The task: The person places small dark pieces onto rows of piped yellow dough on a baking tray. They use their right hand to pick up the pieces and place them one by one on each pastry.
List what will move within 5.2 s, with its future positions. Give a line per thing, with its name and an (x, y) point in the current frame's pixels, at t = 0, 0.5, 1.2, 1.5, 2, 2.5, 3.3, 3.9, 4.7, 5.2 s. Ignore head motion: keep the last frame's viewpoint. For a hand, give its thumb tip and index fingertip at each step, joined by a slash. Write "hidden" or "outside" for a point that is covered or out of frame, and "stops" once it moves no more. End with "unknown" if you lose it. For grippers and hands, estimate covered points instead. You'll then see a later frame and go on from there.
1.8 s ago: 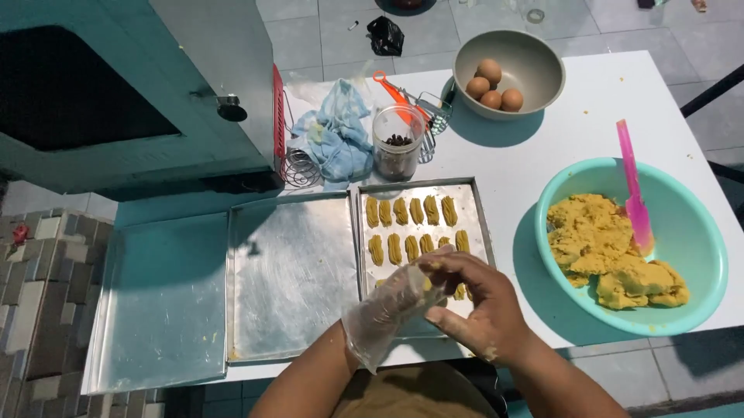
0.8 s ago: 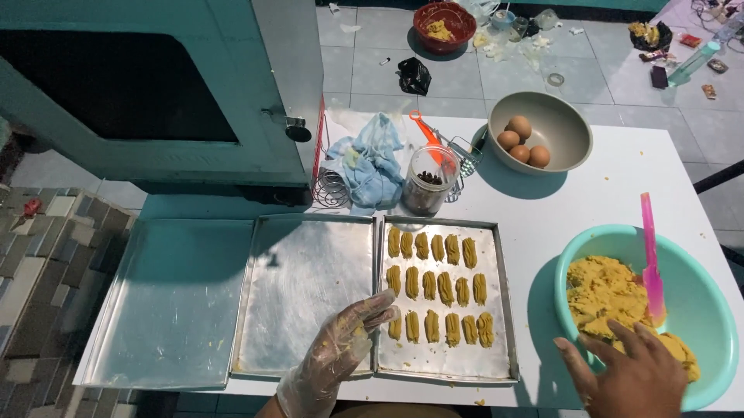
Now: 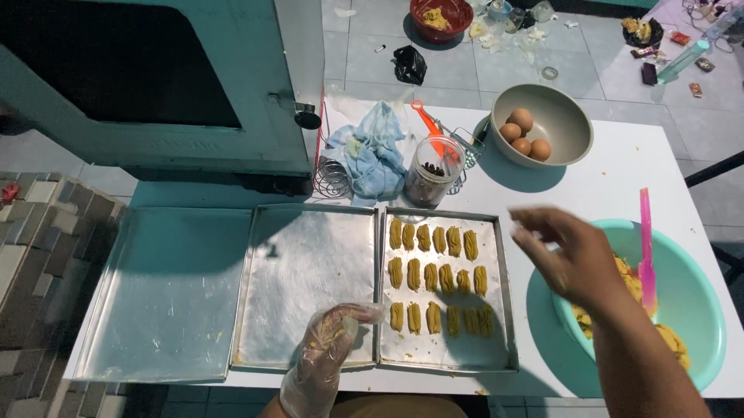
handful of dark chocolate chips: hidden hidden hidden hidden hidden hidden (436, 161) (437, 160) (350, 271) (365, 300)
left hand: (351, 327)/(367, 316) (325, 320)/(342, 311) (322, 314)/(337, 305) (327, 313)/(343, 303) (324, 313)/(339, 304) (318, 309)/(335, 301) (326, 241)/(361, 231) (319, 243)/(367, 225) (320, 250)/(365, 236) (336, 269)/(382, 259)
right hand: (514, 236)/(512, 213) (455, 164)/(435, 171) (455, 173)/(459, 178) (465, 182)/(465, 189) (462, 189)/(458, 197) (452, 163)/(443, 175) (436, 172)/(435, 165) (436, 173)/(427, 160) (368, 286)/(357, 284) (373, 311)/(378, 309)

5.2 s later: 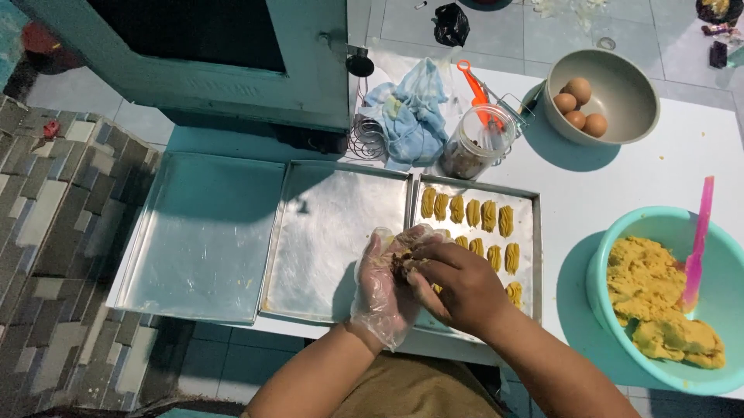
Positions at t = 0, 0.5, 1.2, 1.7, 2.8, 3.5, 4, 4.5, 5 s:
handful of dark chocolate chips: (401, 264) (409, 286) (413, 296) (409, 293) (403, 289) (388, 291) (369, 287) (369, 284) (378, 277)
single dark chocolate chip: hidden hidden hidden hidden hidden (436, 264) (433, 245) (430, 228) (427, 214)
left hand: (372, 230)/(420, 224) (378, 248)/(424, 244) (385, 258)/(424, 256) (382, 258)/(415, 256) (371, 250)/(416, 244) (353, 262)/(401, 251) (331, 263)/(376, 248) (329, 260)/(376, 247) (340, 252)/(390, 240)
right hand: (410, 275)/(415, 274) (428, 283)/(431, 282) (448, 292)/(451, 294) (452, 293)/(457, 299) (455, 284)/(459, 280) (446, 265)/(443, 267) (444, 219)/(442, 214) (444, 219)/(442, 208) (461, 208)/(456, 204)

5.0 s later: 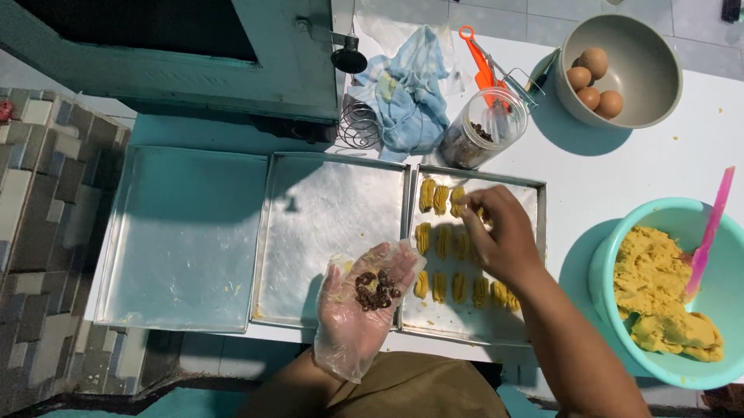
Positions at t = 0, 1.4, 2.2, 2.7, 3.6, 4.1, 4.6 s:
handful of dark chocolate chips: (375, 290) (411, 310) (397, 311) (369, 307) (371, 304) (374, 304) (362, 303)
single dark chocolate chip: hidden hidden (470, 252) (449, 214) hidden hidden hidden
left hand: (333, 265)/(387, 247) (367, 274)/(441, 262) (339, 281)/(418, 265) (309, 285)/(382, 259) (312, 283)/(383, 256) (315, 281)/(387, 257) (301, 283)/(372, 255)
right hand: (464, 209)/(457, 202) (422, 295)/(435, 284) (473, 254)/(469, 258) (467, 215)/(466, 213) (504, 225)/(512, 223) (469, 221)/(468, 214) (455, 215)/(449, 208)

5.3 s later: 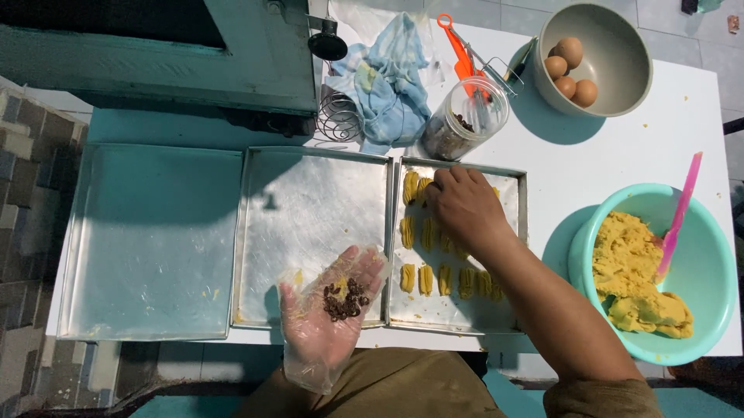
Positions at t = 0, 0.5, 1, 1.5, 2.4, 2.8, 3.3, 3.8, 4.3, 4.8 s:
handful of dark chocolate chips: (345, 301) (348, 302) (376, 297) (411, 299) (402, 316) (395, 314) (387, 313) (387, 311) stops
single dark chocolate chip: hidden hidden hidden hidden hidden (449, 236) (444, 226) (439, 218) (435, 211) hidden
left hand: (282, 283)/(354, 251) (284, 284)/(357, 251) (312, 276)/(391, 244) (347, 272)/(425, 246) (350, 278)/(428, 268) (342, 278)/(421, 263) (333, 281)/(411, 264) (332, 280)/(409, 262) (327, 278)/(406, 260) (327, 278)/(404, 259)
right hand: (436, 198)/(436, 195) (433, 198)/(439, 195) (448, 282)/(454, 269) (447, 300)/(450, 289) (420, 305)/(424, 291) (456, 236)/(454, 239) (452, 206)/(455, 198) (458, 199)/(461, 197) (448, 211)/(452, 205) (450, 202)/(458, 200)

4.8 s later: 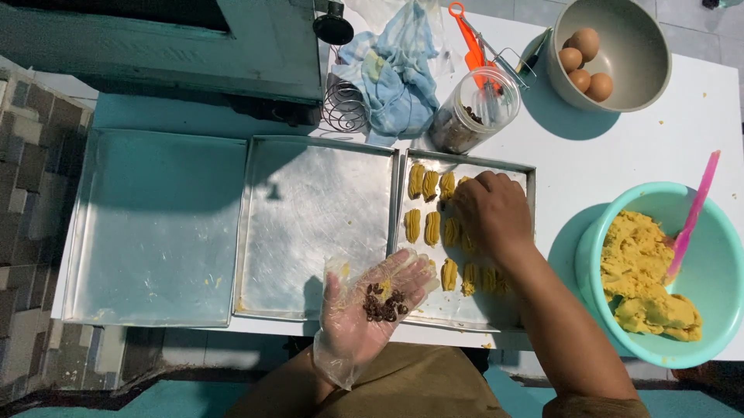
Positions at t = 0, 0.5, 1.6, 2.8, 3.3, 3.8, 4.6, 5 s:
handful of dark chocolate chips: (385, 303) (386, 303) (378, 301) (377, 299) (375, 300) stops
left hand: (329, 272)/(408, 255) (331, 272)/(411, 255) (322, 272)/(402, 252) (319, 272)/(397, 251) (317, 272)/(396, 252) (314, 273)/(392, 250) stops
right hand: (456, 197)/(465, 196) (444, 208)/(458, 212) (475, 208)/(478, 208) (470, 204)/(479, 209) (445, 203)/(447, 205) (441, 195)/(441, 195) (434, 202)/(442, 197) (442, 197)/(444, 197)

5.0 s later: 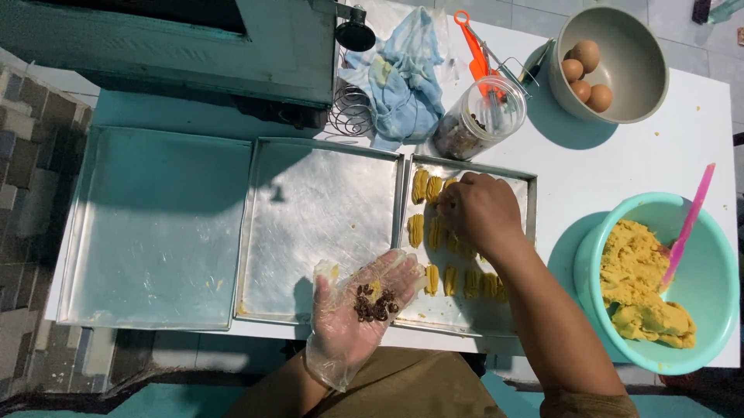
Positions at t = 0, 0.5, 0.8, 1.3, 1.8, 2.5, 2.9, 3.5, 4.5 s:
handful of dark chocolate chips: (375, 304) (374, 303) (374, 304) (410, 301) (442, 338) (446, 337) (448, 334) (444, 329) (441, 315)
left hand: (318, 276)/(395, 255) (318, 276)/(394, 254) (315, 275)/(395, 255) (350, 262)/(438, 250) (396, 291)/(479, 291) (407, 285)/(476, 289) (402, 282)/(480, 294) (400, 281)/(477, 291) (391, 269)/(472, 275)
right hand: (445, 202)/(446, 202) (443, 196)/(449, 196) (452, 201)/(458, 195) (465, 302)/(464, 287) (450, 323)/(447, 300) (454, 320)/(452, 307) (493, 265)/(489, 262) (498, 214)/(494, 210) (520, 263)/(517, 251)

